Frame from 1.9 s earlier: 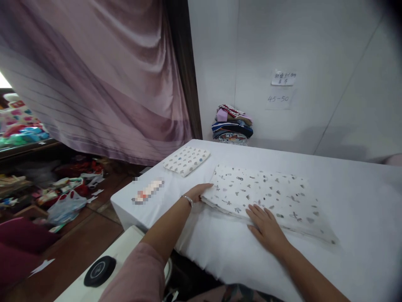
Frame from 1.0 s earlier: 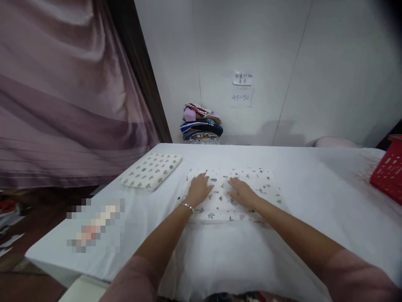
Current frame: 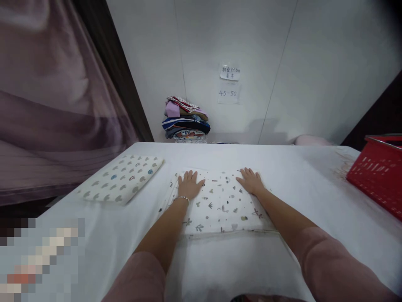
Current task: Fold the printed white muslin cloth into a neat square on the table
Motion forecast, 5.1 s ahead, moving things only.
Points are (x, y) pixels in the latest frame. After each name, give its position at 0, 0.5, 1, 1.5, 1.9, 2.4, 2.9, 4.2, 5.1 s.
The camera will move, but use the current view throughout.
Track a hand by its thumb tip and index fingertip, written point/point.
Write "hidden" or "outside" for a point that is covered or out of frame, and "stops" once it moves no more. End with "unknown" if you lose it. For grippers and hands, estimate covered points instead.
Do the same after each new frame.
right hand: (238, 178)/(241, 170) (236, 177)/(240, 170) (230, 188)/(229, 180) (262, 210)/(256, 203) (258, 232)/(251, 222) (259, 227)/(251, 221) (258, 225)/(251, 220) (262, 227)/(251, 219) (263, 225)/(256, 224)

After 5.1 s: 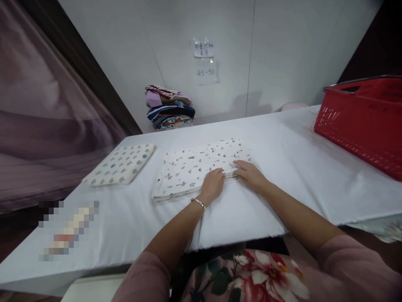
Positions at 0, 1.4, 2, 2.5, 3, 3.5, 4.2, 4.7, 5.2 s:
printed white muslin cloth: (202, 167) (211, 166) (206, 166) (208, 167) (204, 168) (199, 170) (199, 170) (202, 167) (210, 159)
left hand: (224, 177)/(226, 179) (169, 195)/(170, 191) (155, 194)/(154, 198) (163, 187)/(158, 186) (163, 182)/(158, 186) (165, 182)/(159, 188) (163, 180)/(158, 185) (160, 178)/(164, 183) unknown
right hand: (240, 175)/(235, 176) (244, 180)/(240, 176) (243, 176)/(240, 171) (241, 171)/(240, 166) (217, 164)/(217, 157) (222, 149)/(226, 143) (216, 151)/(220, 144) (202, 164)/(204, 156) (200, 170)/(200, 162)

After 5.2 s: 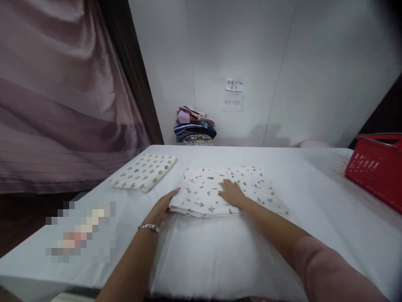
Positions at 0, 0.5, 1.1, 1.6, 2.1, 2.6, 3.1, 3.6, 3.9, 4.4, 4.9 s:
printed white muslin cloth: (234, 184) (245, 178) (260, 188) (259, 188) (259, 185) (258, 185) (256, 188) (227, 186) (232, 185) (228, 183) (229, 183)
right hand: (220, 193)/(220, 184) (267, 172)/(257, 173) (279, 185)/(267, 189) (279, 191)/(280, 179) (282, 196)/(286, 185) (281, 197)/(281, 187) (279, 199)/(280, 190) (261, 207)/(257, 197) (272, 192)/(269, 189) (253, 172)/(254, 173) (254, 176)/(254, 175)

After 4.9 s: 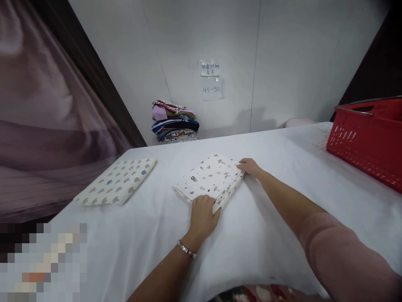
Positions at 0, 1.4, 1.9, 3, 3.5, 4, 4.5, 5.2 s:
left hand: (218, 208)/(216, 205) (220, 199)/(216, 203) (217, 195)/(216, 202) (225, 204)/(224, 199) (224, 202)/(224, 200) (225, 204)/(226, 203) (184, 202)/(188, 193) (178, 192)/(180, 183)
right hand: (238, 166)/(238, 165) (238, 174)/(233, 173) (240, 173)/(234, 171) (243, 175)/(237, 173) (250, 163)/(247, 163) (240, 168)/(243, 168) (214, 204)/(211, 194) (216, 218)/(205, 208)

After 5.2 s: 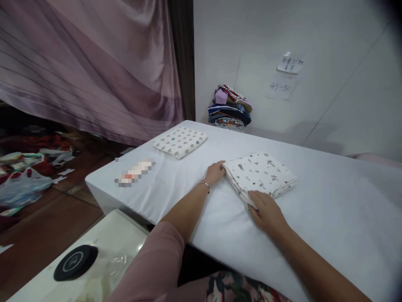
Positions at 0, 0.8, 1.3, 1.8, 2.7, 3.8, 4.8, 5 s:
printed white muslin cloth: (259, 175) (256, 174) (255, 175) (249, 178) (249, 180) (255, 174) (260, 172) (260, 173)
left hand: (222, 169)/(225, 163) (221, 169)/(224, 165) (219, 168)/(222, 163) (219, 167)/(225, 164) (219, 166)/(224, 163) (219, 167)/(223, 162) (237, 181)/(230, 180) (236, 183)/(231, 181)
right hand: (254, 206)/(247, 193) (248, 205)/(242, 194) (253, 191)/(250, 182) (264, 158)/(269, 160) (259, 152)/(264, 157) (243, 181)/(240, 180) (246, 188)/(243, 186) (246, 192)/(243, 192)

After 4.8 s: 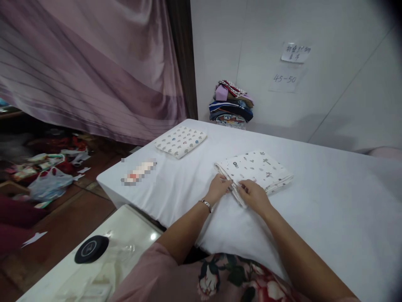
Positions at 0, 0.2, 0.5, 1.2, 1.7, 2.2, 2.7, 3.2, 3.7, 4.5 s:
printed white muslin cloth: (254, 172) (255, 172) (255, 173) (253, 173) (254, 174) (256, 174) (256, 174) (255, 174) (252, 176) (247, 178)
right hand: (240, 188)/(238, 185) (239, 191)/(238, 191) (244, 191)/(238, 190) (250, 191)/(241, 181) (250, 192)/(240, 182) (248, 194)/(239, 185) (243, 192)/(238, 194) (243, 192)/(239, 194) (248, 181)/(244, 182) (258, 149)/(261, 154)

